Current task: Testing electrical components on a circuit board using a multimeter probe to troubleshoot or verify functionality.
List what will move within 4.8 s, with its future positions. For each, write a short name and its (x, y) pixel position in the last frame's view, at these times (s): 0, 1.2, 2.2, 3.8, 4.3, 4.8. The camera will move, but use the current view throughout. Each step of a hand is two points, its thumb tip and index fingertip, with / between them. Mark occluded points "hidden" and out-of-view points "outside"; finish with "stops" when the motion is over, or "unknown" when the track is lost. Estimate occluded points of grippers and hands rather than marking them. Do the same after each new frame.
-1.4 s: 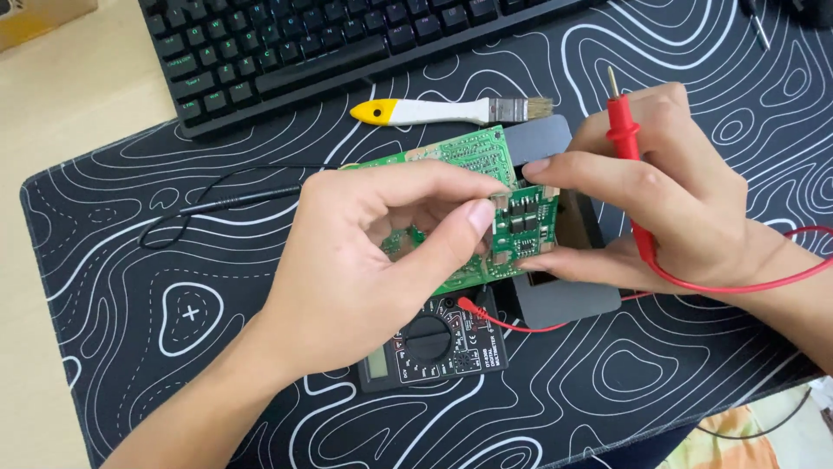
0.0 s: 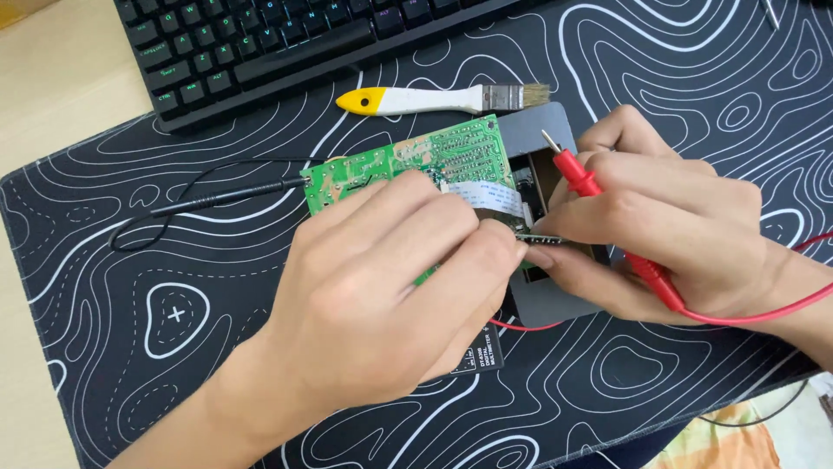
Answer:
small green circuit board: (536, 240) (553, 244) (540, 189) (565, 220) (565, 240) (526, 184)
red multimeter probe: (614, 228) (632, 233) (669, 148) hidden hidden (641, 170)
left hand: (480, 219)/(464, 272) (567, 258)/(519, 265) (503, 215)/(489, 240) (510, 261)/(549, 199) (520, 251)/(534, 230) (516, 206)/(479, 242)
right hand: (532, 250)/(558, 235) (559, 258)/(570, 245) (537, 281)/(589, 156) unknown

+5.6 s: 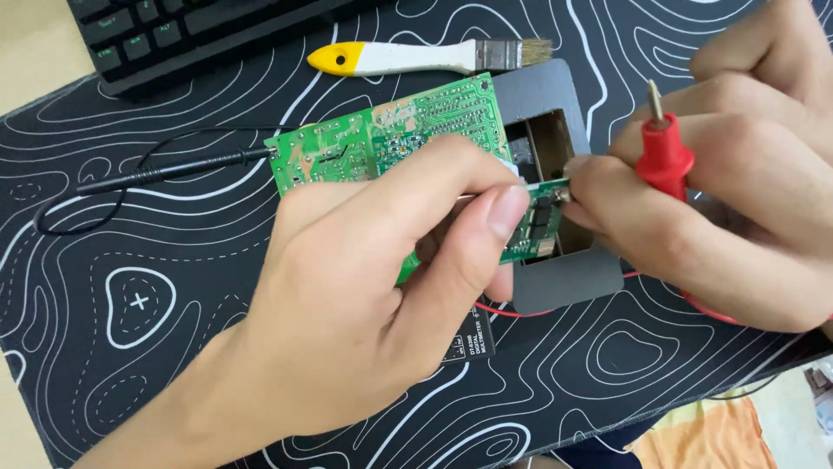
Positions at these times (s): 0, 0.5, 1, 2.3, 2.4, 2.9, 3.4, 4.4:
small green circuit board: (536, 219) (518, 211) (478, 159) (540, 208) (546, 198) (548, 181) (567, 238) (575, 198)
red multimeter probe: (669, 176) (701, 148) (647, 43) (618, 182) (626, 175) (637, 164) (630, 212) (629, 191)
small metal tab: (562, 195) hidden hidden (575, 40) stops
left hand: (499, 207)/(504, 240) (462, 196)/(497, 202) (475, 182)/(481, 165) (486, 216)/(481, 215) (484, 210)/(483, 205) (463, 166)/(464, 164) (478, 210)/(468, 232) (438, 211)/(424, 257)
right hand: (565, 200)/(572, 165) (641, 168)/(572, 173) (584, 41)/(572, 31) (538, 231)/(520, 183) (549, 217)/(531, 177) (552, 206)/(549, 159) (534, 259)/(534, 202) (539, 223)/(557, 194)

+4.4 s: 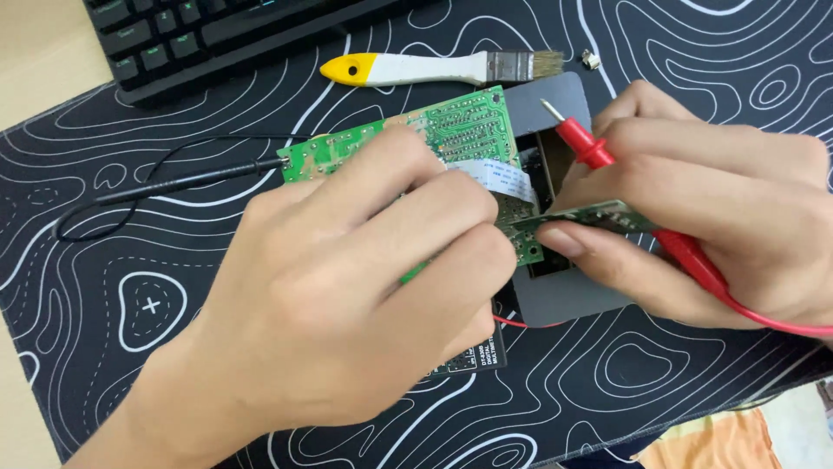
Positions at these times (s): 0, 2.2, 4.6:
small green circuit board: (586, 216) (556, 261) hidden
left hand: (448, 227)/(433, 274) (504, 258)/(468, 294) (566, 53)/(524, 84)

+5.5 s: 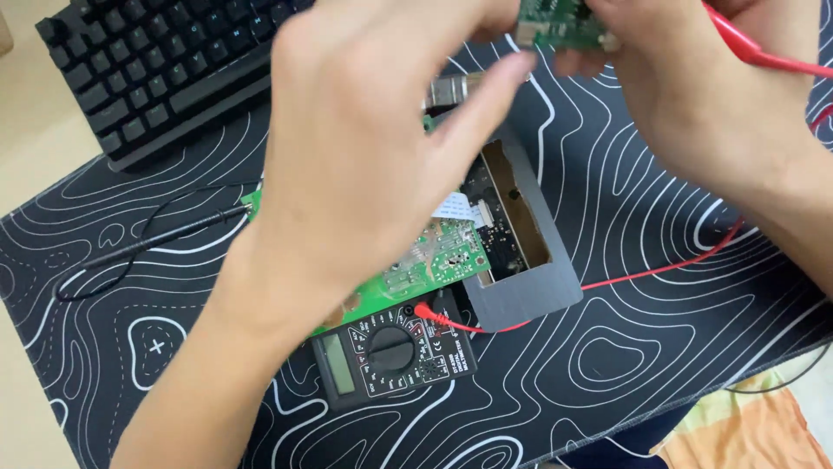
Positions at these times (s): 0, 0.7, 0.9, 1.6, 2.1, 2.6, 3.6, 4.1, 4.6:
small green circuit board: (560, 21) (560, 35) (570, 48) (573, 89) (558, 93) (561, 111) (575, 79) (565, 38) (556, 1)
red multimeter probe: (726, 33) (665, 52) (660, 43) (674, 76) (661, 80) (660, 69) (686, 44) (726, 9) outside
small metal tab: hidden hidden hidden hidden hidden (514, 65) (499, 23) hidden hidden
left hand: (522, 57)/(523, 42) (496, 37)/(483, 68) (506, 54)/(489, 82) (522, 51)/(492, 80) (529, 88)/(475, 144) (484, 64)/(484, 103) (471, 37)/(492, 29) (513, 82)/(497, 71) (532, 68)/(529, 52)
right hand: outside (602, 13)/(582, 86) (590, 48)/(548, 81) (588, 53)/(554, 86) (574, 54)/(547, 85) (569, 38)/(553, 65) outside unknown

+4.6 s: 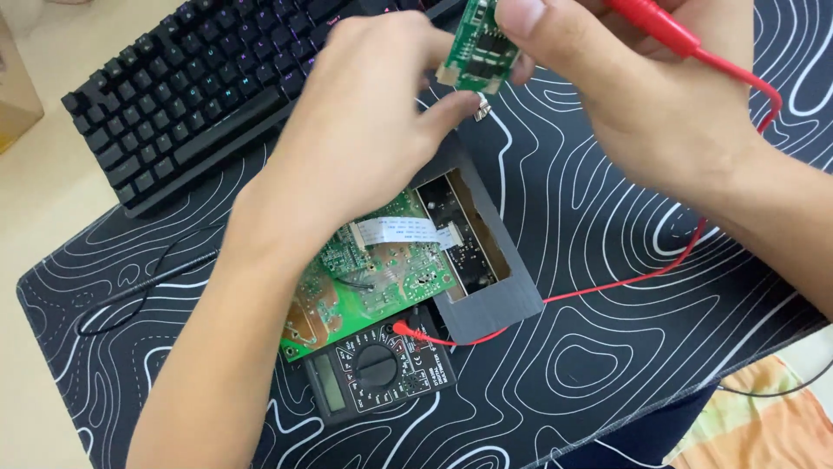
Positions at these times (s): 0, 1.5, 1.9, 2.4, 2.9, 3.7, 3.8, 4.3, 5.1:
small green circuit board: (482, 47) (439, 87) (435, 93) (440, 122) (445, 131) (463, 134) (463, 138) (480, 147) (479, 171)
red multimeter probe: (647, 16) (580, 48) (589, 59) (594, 98) (535, 116) (530, 129) (527, 130) (545, 110) (552, 124)
left hand: (477, 101)/(474, 87) (382, 131)/(402, 161) (365, 126)/(392, 116) (377, 125)/(393, 116) (411, 168)/(417, 153) (415, 185)/(403, 185) (415, 183)/(400, 185) (421, 146)/(421, 191) (501, 240)/(442, 240)
right hand: (516, 5)/(525, 16) (500, 46)/(486, 69) (489, 57)/(489, 81) (481, 130)/(492, 102) (457, 125)/(442, 124) (445, 138)/(474, 174) (440, 141)/(484, 185) (452, 134)/(523, 181) (456, 150)/(481, 209)

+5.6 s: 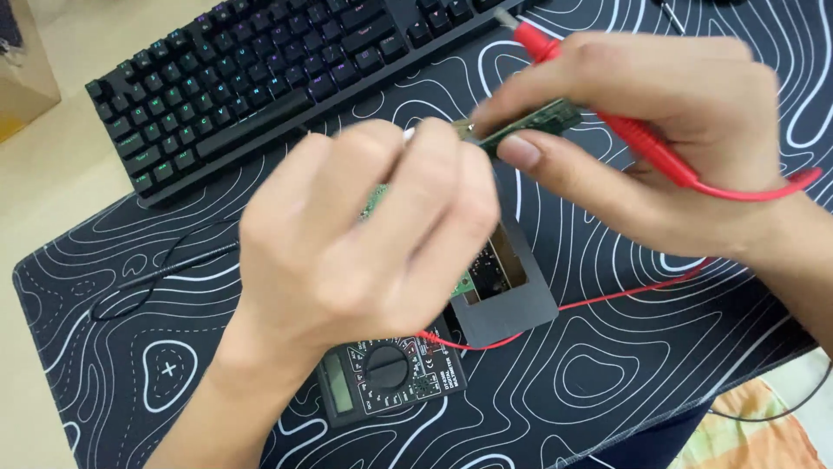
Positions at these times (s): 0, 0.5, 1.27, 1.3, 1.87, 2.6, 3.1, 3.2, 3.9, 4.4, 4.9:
small green circuit board: (534, 125) (527, 151) (523, 113) (525, 105) (471, 102) (494, 151) (489, 138) (495, 132) (472, 130) (474, 139) (488, 178)
red multimeter probe: (612, 111) (617, 162) (648, 135) (652, 128) (593, 145) (595, 167) (590, 138) (596, 125) (567, 104) (586, 101) (605, 86)
left hand: (460, 143)/(456, 159) (437, 143)/(442, 180) (484, 151)/(509, 150) (478, 153)/(513, 145) (474, 143)/(486, 148) (463, 142)/(461, 167) (482, 157)/(477, 137) (494, 171)/(477, 144) (462, 143)/(435, 188) (463, 156)/(435, 190) (472, 190)/(460, 208)
right hand: (499, 143)/(494, 124) (507, 148)/(503, 149) (549, 103)/(523, 85) (553, 97)/(527, 77) (506, 117)/(493, 105) (536, 119)/(525, 133) (544, 91)/(511, 116) (529, 95)/(511, 107) (488, 113)/(494, 112) (491, 132)/(476, 121) (511, 121)/(500, 130)

